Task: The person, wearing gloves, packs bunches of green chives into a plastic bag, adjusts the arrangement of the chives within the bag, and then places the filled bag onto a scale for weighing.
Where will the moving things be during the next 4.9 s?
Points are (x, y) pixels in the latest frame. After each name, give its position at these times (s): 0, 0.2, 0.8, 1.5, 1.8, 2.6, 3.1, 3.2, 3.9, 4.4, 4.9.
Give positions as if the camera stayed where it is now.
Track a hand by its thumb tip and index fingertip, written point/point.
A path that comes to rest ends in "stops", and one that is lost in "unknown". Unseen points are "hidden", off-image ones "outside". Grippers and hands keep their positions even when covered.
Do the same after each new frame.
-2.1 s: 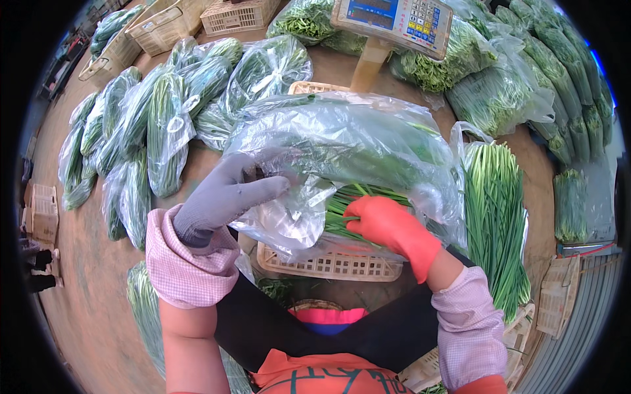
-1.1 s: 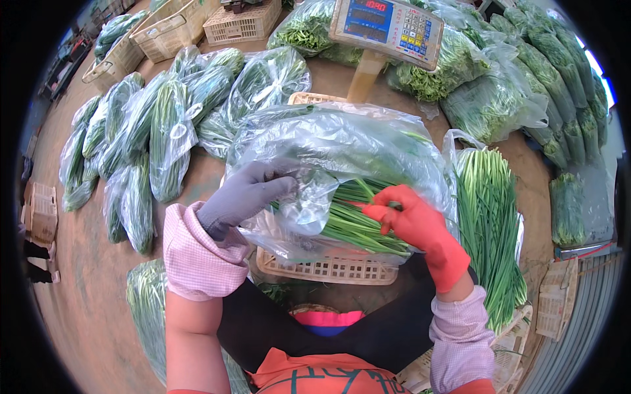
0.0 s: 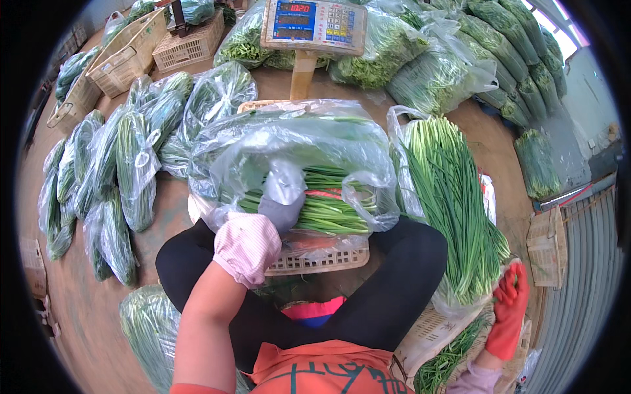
bunch of green chives: (315, 207) (321, 207) (305, 206) (329, 218) (328, 217) (328, 224) (327, 223) (327, 217) (307, 230) (302, 231) (306, 235)
few long chive stalks: hidden hidden hidden hidden hidden (340, 201) (368, 235) (427, 256) hidden hidden hidden
left hand: (300, 198)/(300, 182) (303, 209)/(305, 186) (316, 177)/(317, 172) (322, 235)/(327, 230) (323, 233)/(326, 225) (321, 244)/(325, 236) (335, 223)/(338, 209) (324, 243)/(326, 229) (318, 245)/(319, 239) (311, 251)/(315, 241) (306, 248)/(316, 232)
right hand: (520, 265)/(514, 272) (489, 341)/(485, 342) (329, 205)/(325, 195) (360, 198)/(351, 199) (359, 197)/(350, 196) (357, 199)/(347, 189) (411, 258)/(406, 242) (471, 301)/(470, 289) (368, 256)/(362, 242) (344, 261)/(336, 242) (349, 262)/(339, 239)

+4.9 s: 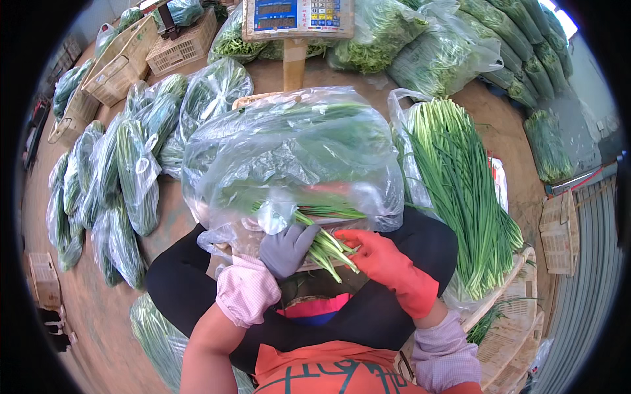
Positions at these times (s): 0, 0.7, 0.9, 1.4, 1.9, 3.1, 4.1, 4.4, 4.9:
bunch of green chives: (304, 231) (308, 229) (306, 230) (309, 221) (314, 214) (309, 215) (311, 211) (300, 211) (300, 214)
left hand: (305, 245)/(314, 229) (308, 235)/(318, 220) (308, 236)/(319, 221) (312, 231)/(323, 215) (311, 219)/(315, 202) (303, 221)/(312, 209) (304, 217)/(307, 199) (307, 221)/(308, 202) (319, 220)/(309, 211)
right hand: (351, 258)/(339, 234) (361, 254)/(358, 234) (358, 249)/(354, 234) (387, 239)/(387, 232) (483, 327)/(478, 330) (478, 271)/(473, 269) (447, 285)/(429, 276) (366, 222)/(346, 219) (347, 232)/(340, 222)

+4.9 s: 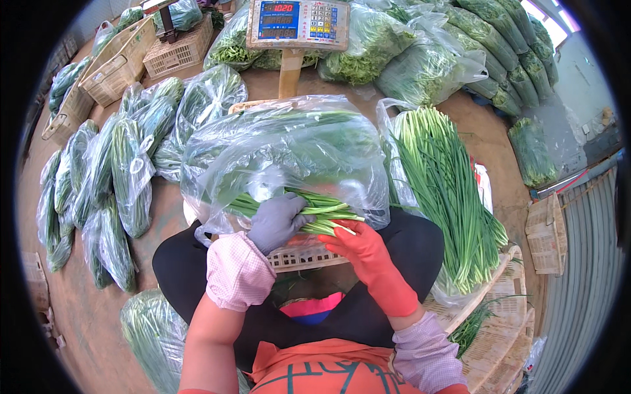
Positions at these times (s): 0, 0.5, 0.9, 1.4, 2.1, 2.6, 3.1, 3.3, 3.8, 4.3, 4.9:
clear plastic bag: (288, 164) (288, 164) (288, 164) (288, 164) (288, 164) (290, 155) (279, 153) (269, 147) (284, 142) (293, 133) (274, 126)
bunch of green chives: (298, 209) (297, 211) (296, 213) (299, 213) (300, 196) (286, 186) stops
left hand: (313, 219)/(303, 210) (312, 235)/(310, 212) (312, 232)/(308, 212) (309, 226)/(307, 214) (289, 194)/(295, 184) (278, 189)/(281, 167) (241, 169)/(242, 143) (224, 164)/(231, 126) (231, 157)/(220, 109) (211, 124)/(203, 103) (213, 100)/(216, 83)
right hand: (339, 229)/(333, 220) (325, 238)/(327, 221) (328, 232)/(330, 222) (348, 221)/(345, 213) (471, 325)/(464, 326) (477, 319)/(479, 315) (297, 210)/(290, 196) (301, 136)/(299, 136) (369, 145)/(371, 131) (351, 112)/(352, 99) (318, 112)/(310, 100)

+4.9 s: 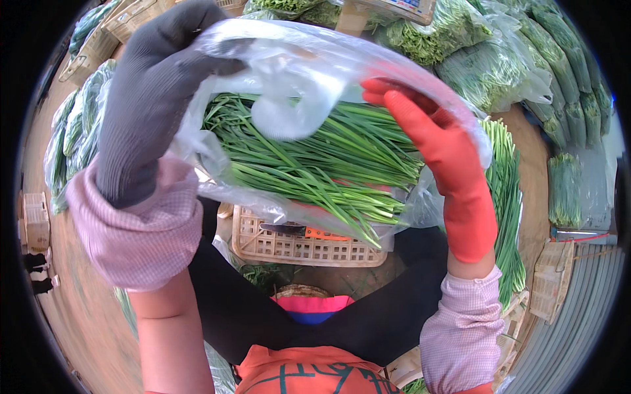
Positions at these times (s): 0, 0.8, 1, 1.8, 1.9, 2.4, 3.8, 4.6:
clear plastic bag: (320, 103) (297, 106) (289, 96) (253, 142) (256, 131) (297, 132) (307, 120) (270, 101)
bunch of green chives: (311, 167) (300, 165) (300, 158) (318, 171) (321, 173) (325, 181) (325, 181) (269, 169)
left hand: (226, 54)/(238, 27) (206, 86)/(195, 53) (230, 76)/(219, 41) (144, 101)/(182, 6) (142, 92)/(180, 5) (206, 151)/(184, 122) (213, 115)/(212, 69) (195, 109)/(169, 59)
right hand: (388, 101)/(379, 78) (348, 150)/(349, 116) (333, 187)/(328, 177) (310, 191)/(307, 197) (313, 203)/(309, 196) (373, 154)/(357, 122) (272, 233)/(258, 212) (305, 177)/(285, 150)

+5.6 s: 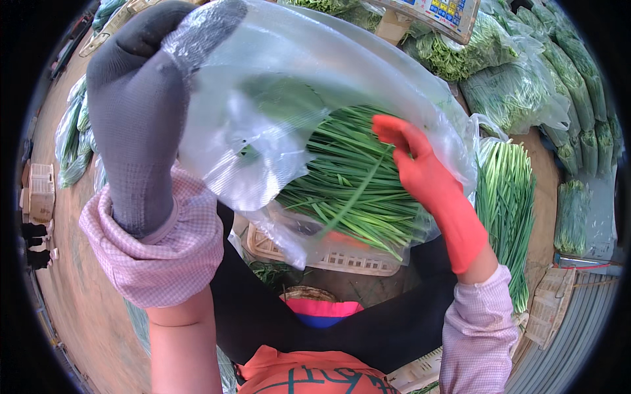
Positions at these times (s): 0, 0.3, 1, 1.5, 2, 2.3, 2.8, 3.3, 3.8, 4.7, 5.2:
clear plastic bag: (315, 108) (324, 103) (302, 92) (304, 91) (298, 103) (290, 102) (343, 87) (360, 152) (366, 159) (354, 95) (368, 97)
bunch of green chives: (345, 182) (343, 175) (347, 177) (342, 174) (329, 183) (323, 184) (395, 190) (368, 193) (396, 242) (340, 174) (350, 177)
handful of chive leaves: hidden hidden hidden hidden hidden hidden hidden (351, 192) (545, 370) hidden hidden
left hand: (185, 41)/(200, 17) (184, 30)/outside (175, 34)/(198, 4) (171, 42)/(186, 14) (167, 46)/(189, 10) (198, 32)/(209, 5) (291, 228)/(337, 185) (392, 134)/(397, 123) (395, 134)/(397, 122) (334, 75)/(333, 55) (341, 71)/(334, 42)
right hand: (397, 160)/(377, 129) (386, 157)/(367, 131) (373, 96)/(363, 85) (359, 111)/(357, 102) (371, 189)/(362, 174) (368, 175)/(361, 164) (428, 102)/(403, 85) (392, 229)/(390, 199) unknown

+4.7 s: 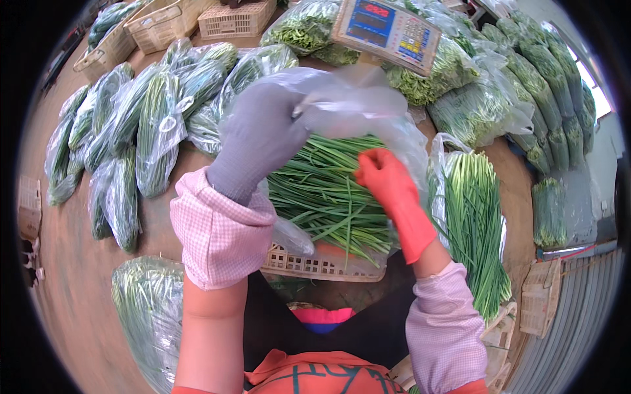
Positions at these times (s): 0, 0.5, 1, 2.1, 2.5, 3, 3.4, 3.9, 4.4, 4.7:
clear plastic bag: (340, 128) (349, 129) (386, 152) (383, 157) (353, 136) (337, 110) (349, 113) (341, 112) stops
bunch of green chives: (325, 192) (334, 194) (334, 194) (334, 194) (334, 194) (347, 191) (340, 188) stops
left hand: (327, 115)/(325, 100) (331, 112)/(325, 90) (349, 122)/(342, 85) (344, 119)/(341, 86) (331, 110)/(331, 98) (314, 118)/(315, 68) (312, 116)/(317, 64) (312, 117)/(319, 61) (311, 117)/(317, 63) (304, 120)/(314, 64)
right hand: (356, 164)/(357, 161) (428, 215)/(436, 198) (518, 339)/(526, 332) (490, 393)/(498, 391) (381, 246)/(377, 241) (388, 146)/(382, 139) (363, 188)/(360, 179) (374, 173)/(370, 155) (360, 199)/(363, 185) (364, 162)/(367, 150)

